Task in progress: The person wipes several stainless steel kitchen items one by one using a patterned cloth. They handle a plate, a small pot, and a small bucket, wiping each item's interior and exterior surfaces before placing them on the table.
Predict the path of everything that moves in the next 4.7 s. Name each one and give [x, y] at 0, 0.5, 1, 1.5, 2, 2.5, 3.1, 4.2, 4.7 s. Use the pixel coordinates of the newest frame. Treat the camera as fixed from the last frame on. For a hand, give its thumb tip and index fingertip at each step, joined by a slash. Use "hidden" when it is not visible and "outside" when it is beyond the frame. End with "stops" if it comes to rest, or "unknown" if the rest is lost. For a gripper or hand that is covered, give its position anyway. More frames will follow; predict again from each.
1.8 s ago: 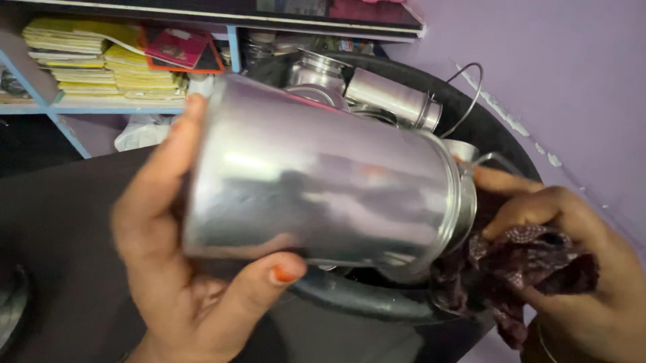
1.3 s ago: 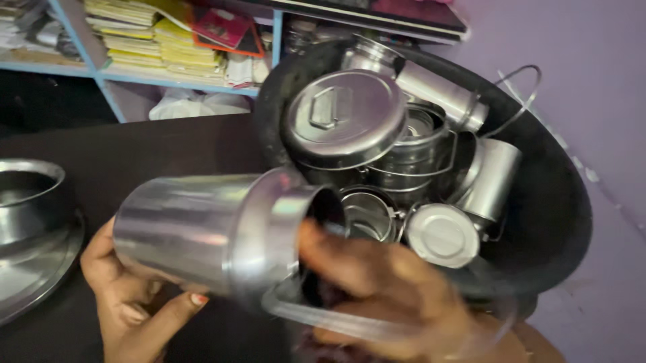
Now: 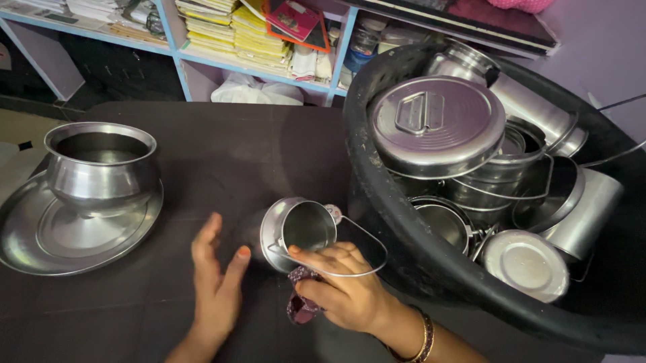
small steel bucket with wire handle: [293, 236] [282, 243] [279, 248] [278, 254] [274, 271] [282, 279] [272, 279] [250, 246] [258, 260]
maroon patterned cloth: [303, 297] [296, 308] [290, 318] [299, 330] [296, 297] [298, 280] [307, 249] [312, 272] [276, 260]
left hand: [245, 251]/[222, 218] [304, 326]/[298, 267] [260, 279]/[236, 228] [283, 304]/[243, 228] [297, 310]/[286, 249] [291, 309]/[283, 247] [284, 313]/[267, 244] [270, 284]/[245, 224] [265, 276]/[238, 232]
right hand: [304, 290]/[303, 285] [295, 313]/[288, 302] [292, 313]/[290, 305] [298, 317]/[299, 312] [314, 315]/[306, 281] [315, 270]/[295, 248] [313, 258]/[320, 252] [337, 269]/[321, 259] [277, 305]/[280, 263]

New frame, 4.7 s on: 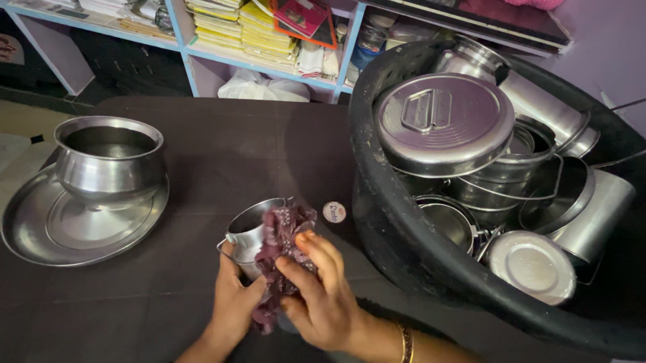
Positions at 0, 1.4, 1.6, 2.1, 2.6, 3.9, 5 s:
small steel bucket with wire handle: [262, 257] [283, 286] [282, 286] [281, 261] [285, 258] [286, 241] [289, 252]
maroon patterned cloth: [281, 257] [321, 257] [319, 258] [314, 271] [308, 261] [317, 233] [325, 234]
left hand: [269, 273]/[243, 229] [267, 300]/[257, 238] [260, 291]/[253, 229] [283, 304]/[250, 223] [302, 293]/[240, 237] [299, 321]/[316, 292] [312, 294]/[276, 235]
right hand: [282, 302]/[285, 261] [325, 272]/[328, 245] [320, 271]/[326, 250] [312, 286]/[325, 248] [283, 299]/[307, 262] [318, 270]/[309, 251] [330, 260]/[337, 225]

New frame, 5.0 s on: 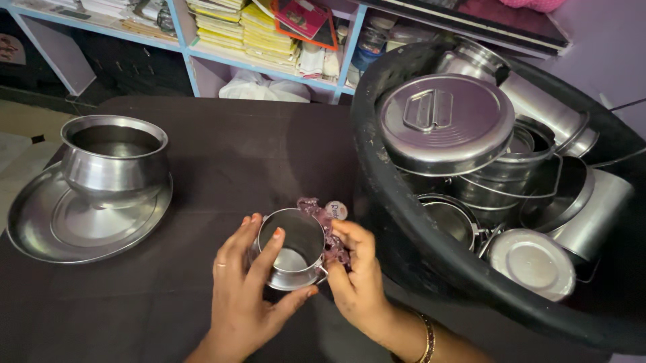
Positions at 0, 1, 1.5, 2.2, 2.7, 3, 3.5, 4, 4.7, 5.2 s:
small steel bucket with wire handle: [291, 250] [275, 250] [287, 249] [289, 276] [297, 270] [306, 280] [297, 268] [287, 261] [269, 250] [251, 236]
maroon patterned cloth: [326, 232] [326, 245] [336, 234] [335, 232] [333, 227] [316, 218] [324, 225] [342, 236] [322, 265] [304, 306]
left hand: [314, 291]/[278, 232] [324, 308]/[345, 276] [310, 312]/[320, 293] [293, 323]/[276, 231] [316, 312]/[282, 243] [311, 326]/[302, 261] [300, 302]/[286, 251] [300, 296]/[260, 246] [279, 268]/[281, 266] [271, 264]/[269, 259]
right hand: [331, 258]/[338, 223] [322, 265]/[330, 247] [325, 246]/[327, 235] [325, 241]/[321, 229] [327, 235]/[315, 230] [345, 231]/[326, 214] [331, 232]/[315, 222] [362, 222]/[343, 206] [328, 255]/[314, 235] [310, 269]/[285, 265]

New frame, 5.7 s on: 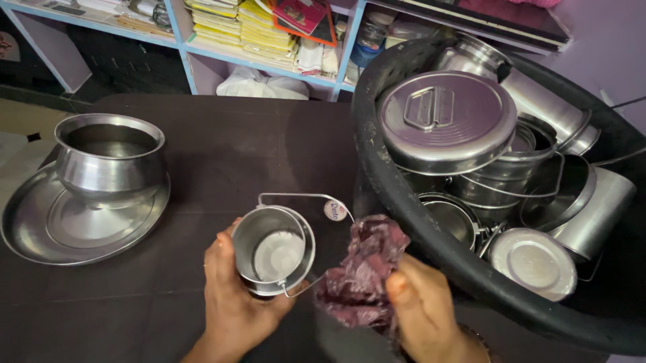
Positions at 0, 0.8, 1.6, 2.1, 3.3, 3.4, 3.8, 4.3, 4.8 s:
small steel bucket with wire handle: [275, 252] [301, 293] [267, 252] [260, 232] [285, 241] [285, 244] [282, 240] [292, 263] [290, 268]
maroon patterned cloth: [361, 277] [355, 254] [333, 263] [307, 289] [321, 217] [321, 217] [265, 287] [282, 269] [334, 266]
left hand: [299, 282]/[220, 234] [310, 334]/[317, 280] [292, 301]/[319, 287] [277, 277]/[270, 245] [284, 276]/[255, 245] [293, 286]/[264, 265] [249, 272]/[262, 260] [296, 332]/[286, 264] [305, 305]/[293, 294]
right hand: [392, 280]/[373, 267] [319, 295]/[319, 290] [318, 300]/[322, 293] [323, 277]/[300, 252] [332, 222]/[327, 213] [335, 219]/[330, 204] [287, 317]/[275, 280] [295, 286]/[289, 255] [366, 230]/[336, 221]

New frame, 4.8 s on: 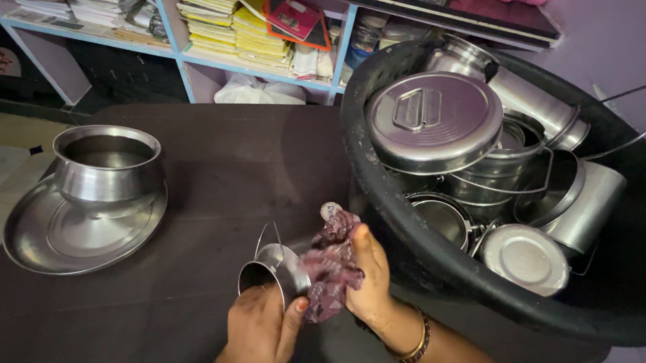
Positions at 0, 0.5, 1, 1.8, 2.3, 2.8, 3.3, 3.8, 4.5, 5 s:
small steel bucket with wire handle: [288, 270] [295, 275] [289, 254] [279, 267] [299, 291] [287, 266] [277, 261] [275, 252] [268, 255] [281, 252]
maroon patterned cloth: [330, 267] [299, 303] [258, 285] [285, 275] [319, 273] [318, 236] [289, 246] [268, 256] [301, 223] [289, 233]
left hand: [302, 306]/[291, 296] [319, 328]/[312, 304] [218, 260]/[261, 253] [305, 340]/[299, 281] [316, 351]/[299, 319] [303, 309]/[281, 287] [300, 298]/[277, 271] [238, 256]/[249, 254] [246, 259]/[251, 260] [265, 257]/[275, 251]
right hand: [360, 232]/[331, 223] [320, 282]/[312, 262] [262, 313]/[262, 306] [296, 285]/[297, 254] [312, 261]/[302, 248] [318, 231]/[314, 216] [297, 257]/[289, 231] [271, 297]/[265, 276] [312, 229]/[308, 212] [282, 256]/[289, 222]

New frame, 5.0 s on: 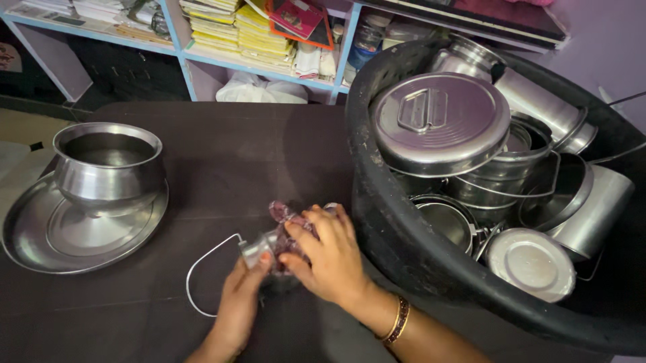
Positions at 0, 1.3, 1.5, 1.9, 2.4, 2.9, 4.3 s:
small steel bucket with wire handle: [283, 252] [271, 254] [274, 252] [283, 249] [283, 250] [259, 259] [272, 240]
maroon patterned cloth: [291, 234] [272, 251] [296, 219] [305, 204] [256, 261] [280, 263] [296, 217]
left hand: [266, 258]/[277, 251] [218, 246]/[243, 255] [228, 249]/[251, 258] [292, 299]/[276, 290] [236, 249]/[252, 266] [210, 240]/[229, 250] [275, 272]/[270, 271]
right hand: [284, 257]/[291, 223] [279, 277]/[278, 240] [301, 244]/[302, 217] [317, 220]/[313, 205] [266, 298]/[262, 268] [303, 271]/[295, 263] [297, 250]/[295, 218]

